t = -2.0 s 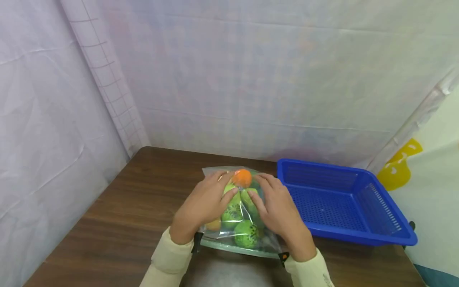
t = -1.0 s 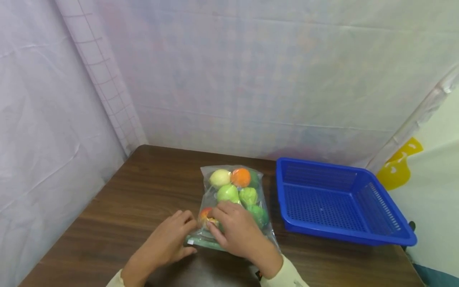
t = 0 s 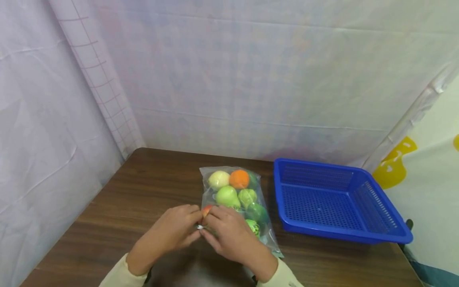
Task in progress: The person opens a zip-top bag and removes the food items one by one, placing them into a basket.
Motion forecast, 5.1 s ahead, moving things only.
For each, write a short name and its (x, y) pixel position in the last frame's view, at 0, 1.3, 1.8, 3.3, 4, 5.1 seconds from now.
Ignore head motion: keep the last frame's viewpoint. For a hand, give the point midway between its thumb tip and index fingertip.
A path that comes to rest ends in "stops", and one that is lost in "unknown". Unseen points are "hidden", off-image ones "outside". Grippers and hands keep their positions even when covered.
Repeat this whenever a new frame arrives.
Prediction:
clear zip-top bag of produce: (235, 207) (235, 200) (234, 198) (230, 192) (229, 190) (228, 188)
left hand: (201, 227) (206, 216) (199, 210) (200, 193) (200, 189) (198, 186)
right hand: (199, 227) (210, 212) (213, 211) (227, 199) (231, 196) (236, 194)

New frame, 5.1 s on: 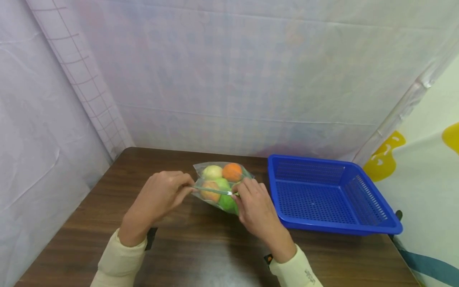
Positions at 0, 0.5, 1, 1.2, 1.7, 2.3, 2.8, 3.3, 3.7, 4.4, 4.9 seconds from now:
left hand: (192, 188) (192, 187) (192, 187) (192, 189) (205, 198) (208, 201) (206, 199) (202, 195) (198, 192) (186, 187) (182, 185)
right hand: (231, 194) (230, 197) (228, 203) (229, 202) (227, 202) (223, 204) (225, 203) (229, 200) (233, 197) (252, 190) (256, 187)

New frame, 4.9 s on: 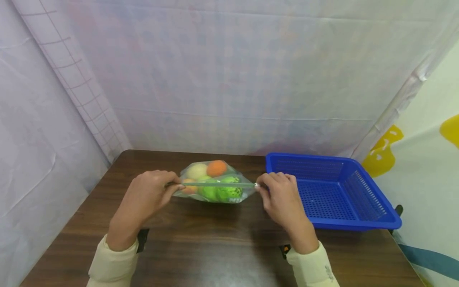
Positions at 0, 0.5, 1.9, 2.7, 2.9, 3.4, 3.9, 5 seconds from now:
clear zip-top bag of produce: (215, 183) (218, 182) (220, 194) (225, 194) (225, 193) (225, 192) (226, 196) (226, 197)
bumpy bright green fruit: (230, 189) (235, 188) (237, 209) (239, 203) hidden hidden hidden (235, 207)
left hand: (180, 186) (186, 193) (210, 198) (209, 187) (209, 186) (212, 185) (218, 187) (219, 189)
right hand: (254, 186) (259, 183) (239, 198) (210, 207) (213, 202) (224, 199) (226, 213) (230, 210)

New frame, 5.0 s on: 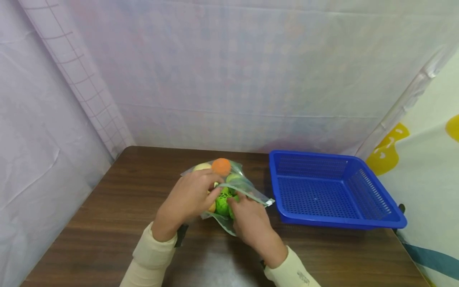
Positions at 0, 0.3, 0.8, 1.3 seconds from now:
bumpy bright green fruit: (237, 204) (236, 205) (233, 213) (235, 215)
right hand: (232, 207) (228, 210) (225, 218) (225, 218)

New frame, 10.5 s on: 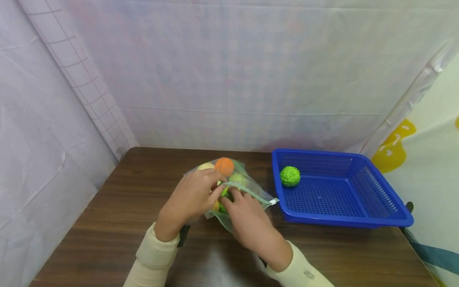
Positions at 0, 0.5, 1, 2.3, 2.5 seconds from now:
dark green avocado: hidden hidden (232, 204) (272, 154) (280, 156)
right hand: (228, 210) (227, 216) (225, 217) (263, 155) (273, 155)

